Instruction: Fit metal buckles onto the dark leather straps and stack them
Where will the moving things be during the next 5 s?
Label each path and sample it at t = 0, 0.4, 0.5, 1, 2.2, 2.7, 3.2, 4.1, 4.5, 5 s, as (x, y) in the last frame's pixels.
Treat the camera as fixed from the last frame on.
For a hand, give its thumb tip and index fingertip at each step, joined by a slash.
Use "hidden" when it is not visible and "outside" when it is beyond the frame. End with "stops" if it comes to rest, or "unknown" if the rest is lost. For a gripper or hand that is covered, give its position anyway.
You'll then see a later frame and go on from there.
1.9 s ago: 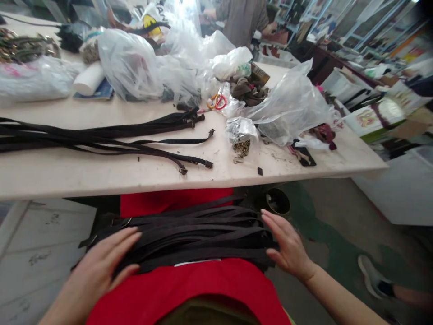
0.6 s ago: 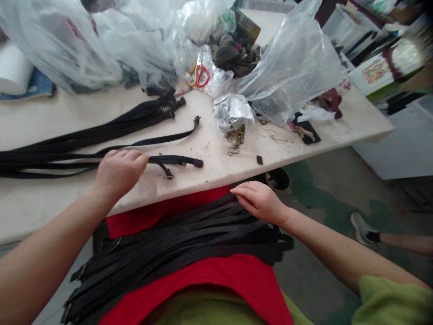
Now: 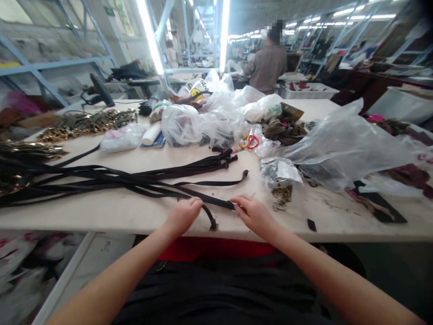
dark leather strap with slider buckle: (183, 191) (160, 191) (160, 192) (176, 203) hidden (238, 214) (223, 202) (211, 213) (219, 213) (227, 212)
small metal buckle ring: hidden hidden hidden hidden hidden hidden (276, 186) (233, 219) (241, 220) hidden
left hand: (199, 208)/(204, 206) (209, 210)/(212, 219) (213, 208)/(219, 216) (249, 237)/(260, 242) unknown
right hand: (236, 207)/(230, 204) (217, 206)/(217, 208) (216, 206)/(219, 209) (208, 201)/(207, 205) unknown

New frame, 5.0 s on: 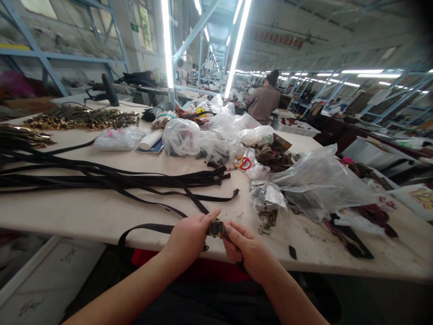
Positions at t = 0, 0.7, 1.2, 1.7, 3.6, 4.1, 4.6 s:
dark leather strap with slider buckle: (215, 229) (218, 254) (228, 252) (225, 248) outside hidden hidden
dark leather strap with slider buckle: (173, 181) (173, 181) (173, 181) (173, 181) (173, 181) (173, 181) (182, 186)
left hand: (201, 228)/(216, 210) (221, 251)/(213, 253) (232, 264)/(232, 257) unknown
right hand: (225, 227)/(226, 240) (225, 253)/(219, 255) (231, 251)/(221, 251) (235, 250)/(226, 244) outside unknown

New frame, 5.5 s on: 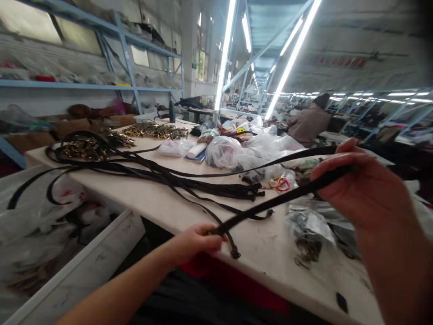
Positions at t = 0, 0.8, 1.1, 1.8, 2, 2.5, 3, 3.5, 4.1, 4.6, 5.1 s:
dark leather strap with slider buckle: (298, 190) (323, 254) (332, 279) (242, 223) (239, 229) (244, 243) (247, 238) (250, 231) (253, 237) (270, 248) (253, 238)
small metal buckle ring: hidden hidden hidden (304, 236) (310, 236) (266, 244) (257, 244) hidden hidden hidden hidden

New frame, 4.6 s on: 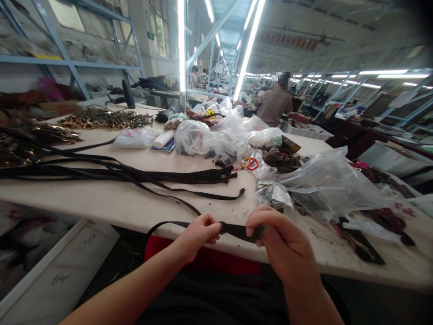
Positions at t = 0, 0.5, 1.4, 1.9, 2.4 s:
dark leather strap with slider buckle: (233, 230) (221, 223) (193, 206) outside hidden
right hand: (251, 227)/(238, 227) (225, 225)/(220, 218) (274, 253)/(264, 241) unknown

